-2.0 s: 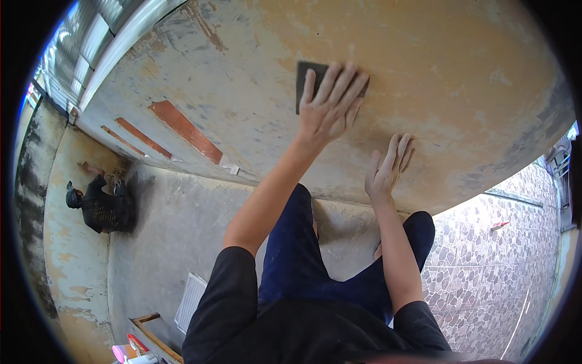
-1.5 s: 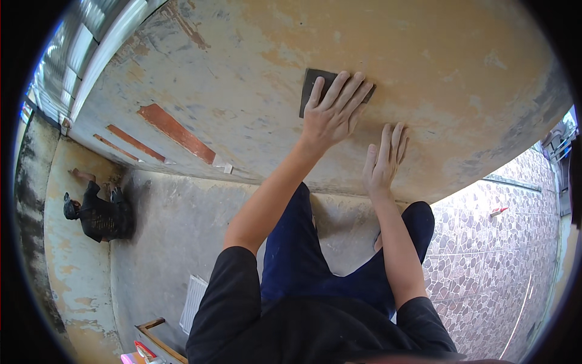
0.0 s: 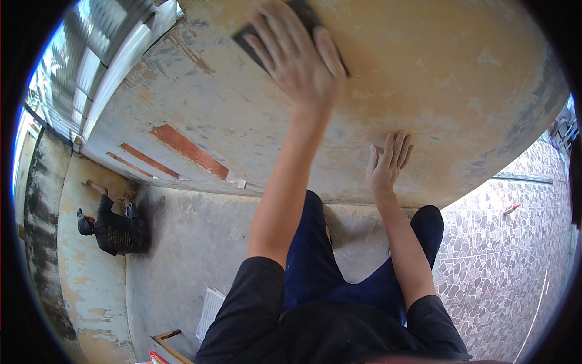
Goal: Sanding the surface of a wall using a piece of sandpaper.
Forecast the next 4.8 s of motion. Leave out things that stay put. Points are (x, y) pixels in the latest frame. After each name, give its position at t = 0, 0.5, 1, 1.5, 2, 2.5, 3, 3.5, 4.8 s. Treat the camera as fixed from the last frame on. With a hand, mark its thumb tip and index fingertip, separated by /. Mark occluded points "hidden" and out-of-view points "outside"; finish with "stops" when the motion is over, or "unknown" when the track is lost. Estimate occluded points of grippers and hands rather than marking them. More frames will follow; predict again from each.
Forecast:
dark sandpaper sheet: (291, 41) (251, 32) (233, 39) (245, 28) (323, 64) (329, 96) (347, 105) (351, 106) (353, 113)
left hand: (330, 30)/(276, 3) (277, 10)/outside (269, 16)/(205, 5) (274, 12)/outside (353, 71)/(327, 31) (357, 105)/(335, 72) (373, 111)/(358, 80) (379, 113)/(367, 83) (372, 120)/(363, 92)

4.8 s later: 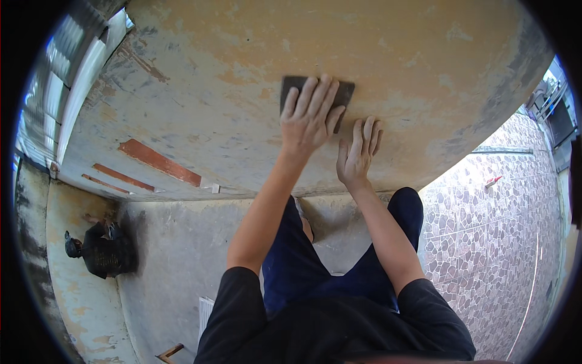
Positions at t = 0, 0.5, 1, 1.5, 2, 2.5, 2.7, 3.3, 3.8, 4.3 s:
dark sandpaper sheet: (316, 103) (312, 113) (291, 96) (231, 39) (231, 25) (297, 75) (215, 9) (213, 15) (222, 27) (271, 79)
left hand: (337, 107)/(324, 79) (341, 113)/(316, 89) (325, 97)/(294, 74) (263, 20)/(200, 9) (264, 5)/outside (332, 79)/(307, 46) outside outside (256, 7)/outside (304, 77)/(275, 49)

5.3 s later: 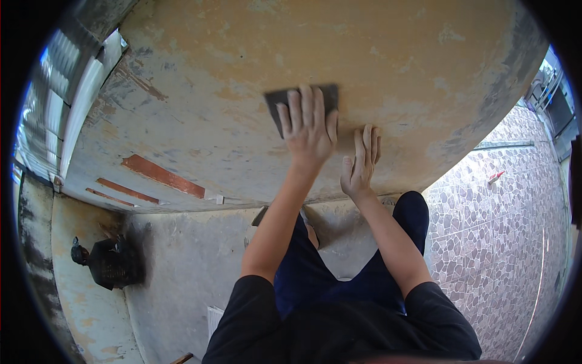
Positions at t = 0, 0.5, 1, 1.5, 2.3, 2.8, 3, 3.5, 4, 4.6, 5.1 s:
dark sandpaper sheet: (303, 110) (254, 51) (249, 43) (320, 134) (312, 79) (310, 121) (311, 126) (315, 133) (326, 130) (343, 126) (363, 123)
left hand: (332, 113)/(312, 89) (294, 40)/(246, 15) (287, 32)/(237, 7) (343, 135)/(331, 115) (347, 83)/(326, 50) (333, 116)/(297, 102) (329, 121)/(290, 117) (278, 147)/(241, 151) (293, 152)/(238, 162) stops

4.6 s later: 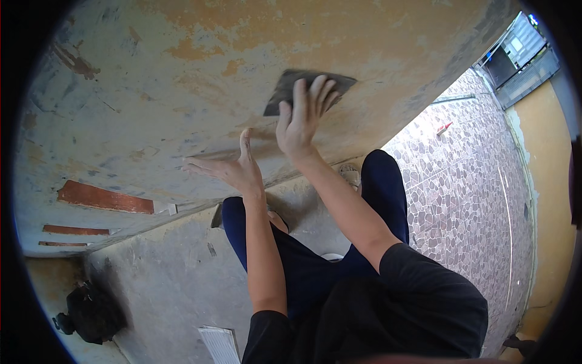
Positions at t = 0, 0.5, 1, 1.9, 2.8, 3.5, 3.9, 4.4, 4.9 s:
dark sandpaper sheet: (306, 92) (333, 84) (304, 95) (313, 87) (372, 73) (306, 101) (311, 84) (318, 80) (350, 86)
right hand: (284, 103)/(308, 80) (311, 84)/(353, 67) (286, 98)/(336, 74) (288, 98)/(330, 71) (354, 70)/(391, 67) (300, 105)/(335, 79) (290, 90)/(330, 62) (294, 87)/(333, 60) (349, 81)/(384, 74)

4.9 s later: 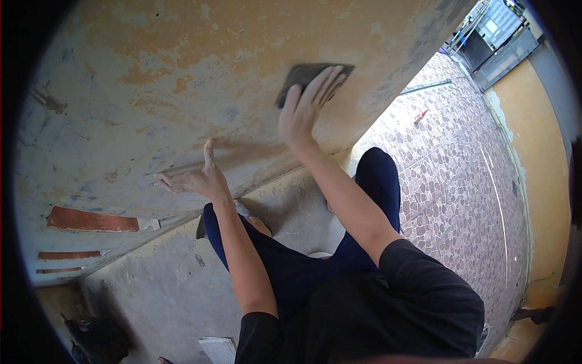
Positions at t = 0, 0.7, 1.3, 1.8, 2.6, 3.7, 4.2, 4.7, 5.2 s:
dark sandpaper sheet: (312, 84) (303, 81) (355, 51) (250, 84) (341, 58) (354, 58) (365, 74) (373, 86) (372, 86)
right hand: (310, 79)/(347, 67) (290, 83)/(328, 60) (342, 51)/(373, 43) (240, 86)/(287, 53) (327, 49)/(368, 40) (336, 52)/(375, 38) unknown

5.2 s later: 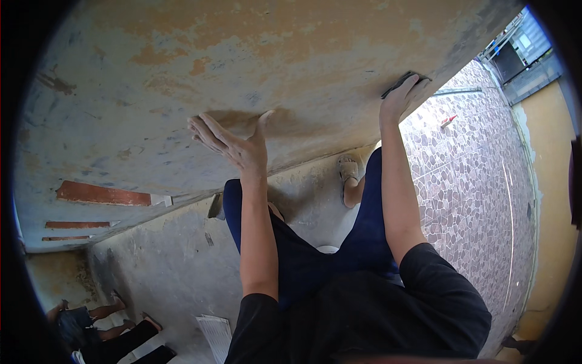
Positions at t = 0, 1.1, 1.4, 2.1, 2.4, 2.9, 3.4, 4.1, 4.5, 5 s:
dark sandpaper sheet: (405, 86) (410, 79) (409, 79) (408, 78) (407, 78) (388, 78) (372, 82) (368, 87) (377, 85) (410, 80)
left hand: (271, 114)/(200, 116) (272, 113)/(207, 115) (290, 111)/(226, 104) stops
right hand: (417, 76)/(427, 80) (411, 72)/(428, 74) (411, 72)/(426, 75) (414, 72)/(428, 74) (413, 71)/(426, 75) (391, 72)/(415, 73) (372, 71)/(401, 71) (377, 77)/(400, 75) (390, 72)/(410, 70) (414, 69)/(425, 72)

